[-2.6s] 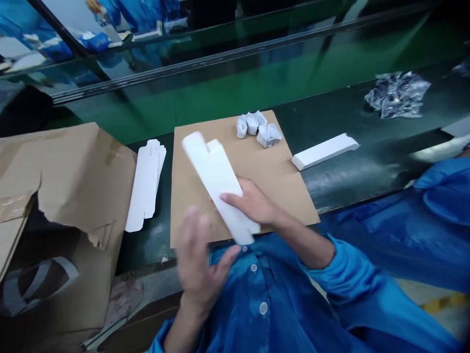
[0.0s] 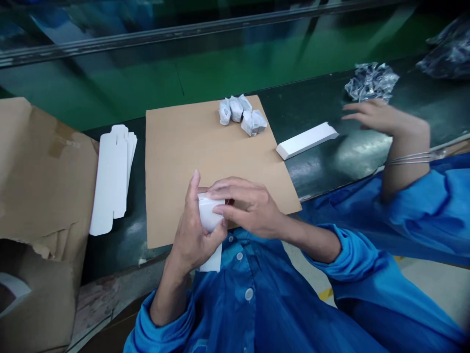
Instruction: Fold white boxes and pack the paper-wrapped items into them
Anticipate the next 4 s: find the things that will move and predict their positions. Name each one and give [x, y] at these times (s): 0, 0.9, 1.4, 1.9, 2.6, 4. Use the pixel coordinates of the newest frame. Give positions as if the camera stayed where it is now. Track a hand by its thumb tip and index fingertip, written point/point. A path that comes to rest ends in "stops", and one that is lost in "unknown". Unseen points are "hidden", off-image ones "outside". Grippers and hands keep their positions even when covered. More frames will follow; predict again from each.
white folding box: [211, 230] [207, 202] [188, 206] [189, 208] [181, 209] [186, 209]
paper-wrapped item: [258, 121] [258, 121] [234, 144] [245, 158] [257, 174] [230, 201]
paper-wrapped item: [249, 124] [243, 126] [223, 148] [230, 160] [235, 168] [214, 153]
left hand: [229, 217]/[197, 173] [217, 215]/[219, 193] [210, 210]/[203, 189] [212, 211]/[227, 199] [232, 175]/[235, 161] [209, 215]/[223, 220]
right hand: [214, 210]/[204, 201] [244, 144]/[237, 143] [239, 138]/[220, 132] [233, 149]/[240, 138] [261, 176]/[251, 170] [234, 203]/[222, 198]

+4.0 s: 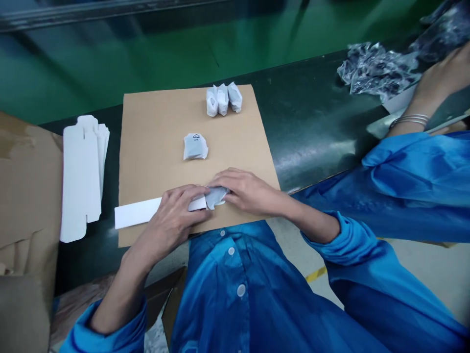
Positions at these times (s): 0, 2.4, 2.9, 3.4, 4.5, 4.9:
white folding box: [167, 209] [297, 134] stops
white folding box: hidden [161, 149] [205, 199] [209, 209] [191, 218] [198, 227]
right hand: [220, 198]/[207, 195] [154, 201]/[159, 160] [211, 225]/[197, 179] [213, 233]/[198, 189] [195, 226]/[186, 182] [211, 152]/[207, 170]

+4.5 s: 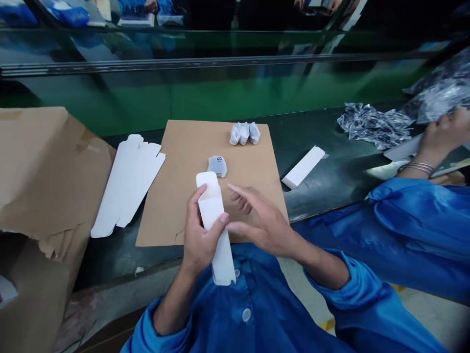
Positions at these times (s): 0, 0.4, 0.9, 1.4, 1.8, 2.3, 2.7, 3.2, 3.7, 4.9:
white folding box: [215, 228] [218, 237] [216, 241] [215, 246] [217, 251] [209, 206] [197, 211] [191, 216] [185, 217] [285, 157]
paper-wrapped item: [217, 166] [217, 166] [217, 166] [217, 166] [217, 166] [217, 166] [218, 171] [249, 184] [227, 213] hidden
left hand: [228, 212]/[204, 188] [231, 226]/[223, 210] [232, 230]/[200, 191] [232, 233]/[218, 198] [231, 238]/[219, 216] [209, 213]/[194, 184] [213, 222]/[212, 199] [213, 223]/[233, 225] [218, 221]/[227, 224] [165, 199]/[152, 182]
right hand: [221, 234]/[217, 196] [244, 176]/[236, 189] [224, 209]/[218, 204] [231, 207]/[224, 207] [232, 223]/[221, 219] [221, 215]/[211, 205] [227, 172]/[220, 170] [249, 197]/[245, 182] [234, 213]/[224, 194] [217, 224]/[209, 220]

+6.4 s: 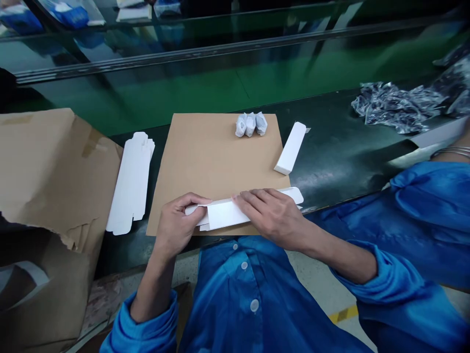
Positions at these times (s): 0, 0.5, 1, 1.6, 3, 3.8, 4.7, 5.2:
white folding box: [241, 209] [218, 209] [233, 225] [226, 227] [206, 206] [204, 207] [201, 209] [199, 208]
paper-wrapped item: [261, 124] [261, 124] [261, 124] [261, 124] [272, 123] [257, 188] [242, 210] [238, 206]
left hand: [203, 205]/[206, 201] [234, 204]/[202, 177] [239, 219]/[227, 201] [239, 218]/[206, 181] [222, 214]/[219, 192] [222, 217]/[239, 220] [222, 219]/[236, 224] [224, 212]/[235, 200]
right hand: [251, 208]/[237, 194] [226, 228]/[222, 189] [245, 169]/[242, 184] [229, 204]/[226, 203] [276, 133]/[268, 118] [261, 193]/[255, 179] [247, 213]/[236, 201] [238, 214]/[234, 186]

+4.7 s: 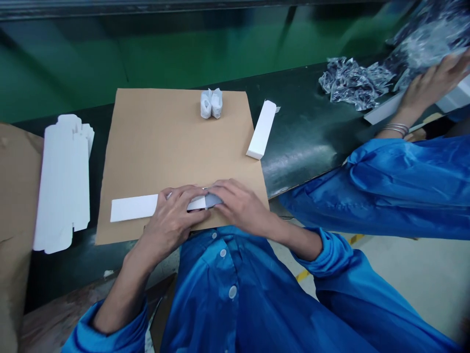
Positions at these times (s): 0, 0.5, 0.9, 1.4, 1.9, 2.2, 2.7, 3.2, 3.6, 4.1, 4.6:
white folding box: [262, 129] [262, 129] [262, 129] [302, 128] [306, 125] [306, 125] [306, 125] hidden hidden hidden hidden
white folding box: [162, 206] [155, 206] [161, 202] [276, 112] [270, 130] stops
white folding box: hidden hidden hidden hidden [49, 168] [55, 163] [199, 201] [207, 199] [156, 199] [183, 222] [178, 232]
left hand: [190, 212]/[207, 215] [192, 205]/[201, 191] [178, 210]/[185, 186] [282, 125]/[276, 113] [86, 184]/[72, 183] [95, 202]/[96, 196] [151, 199]/[155, 193] [163, 202]/[164, 198] [180, 198]/[133, 176] [196, 211]/[181, 196] [201, 213]/[147, 173]
right hand: [217, 203]/[205, 192] [207, 205]/[199, 176] [231, 161]/[223, 144] [290, 152]/[293, 132] [217, 201]/[203, 188] [152, 221]/[147, 181] [211, 213]/[198, 177] [216, 198]/[200, 183] [188, 223]/[178, 185] [190, 147]/[191, 167] [173, 200]/[170, 195]

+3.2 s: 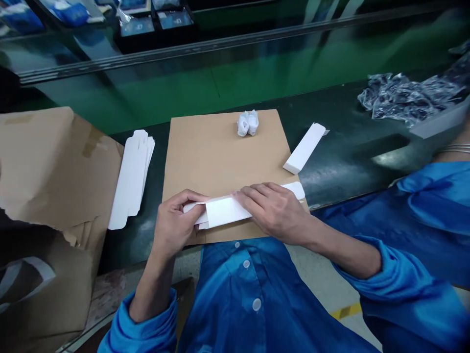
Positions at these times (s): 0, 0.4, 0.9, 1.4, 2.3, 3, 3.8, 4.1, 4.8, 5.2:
white folding box: [241, 206] [203, 200] [220, 224] [219, 230] [224, 230] [227, 232] [216, 195] [210, 207] [203, 209] [199, 210]
paper-wrapped item: [253, 123] [253, 123] [253, 123] [253, 123] [253, 123] [253, 123] [253, 123] [253, 123] [248, 124] [257, 153]
left hand: [205, 203]/[205, 200] [223, 201]/[188, 179] [231, 215]/[219, 200] [235, 218]/[200, 178] [240, 219]/[226, 181] [239, 216]/[230, 183] [204, 186]/[177, 165] [226, 211]/[226, 191] [217, 208]/[240, 192] [214, 211]/[238, 201]
right hand: [250, 206]/[236, 191] [225, 225]/[220, 190] [238, 160]/[233, 176] [221, 201]/[216, 198] [234, 197]/[227, 201] [234, 206]/[224, 200] [240, 212]/[236, 207] [246, 195]/[246, 186] [251, 128]/[247, 113] [269, 156]/[257, 148]

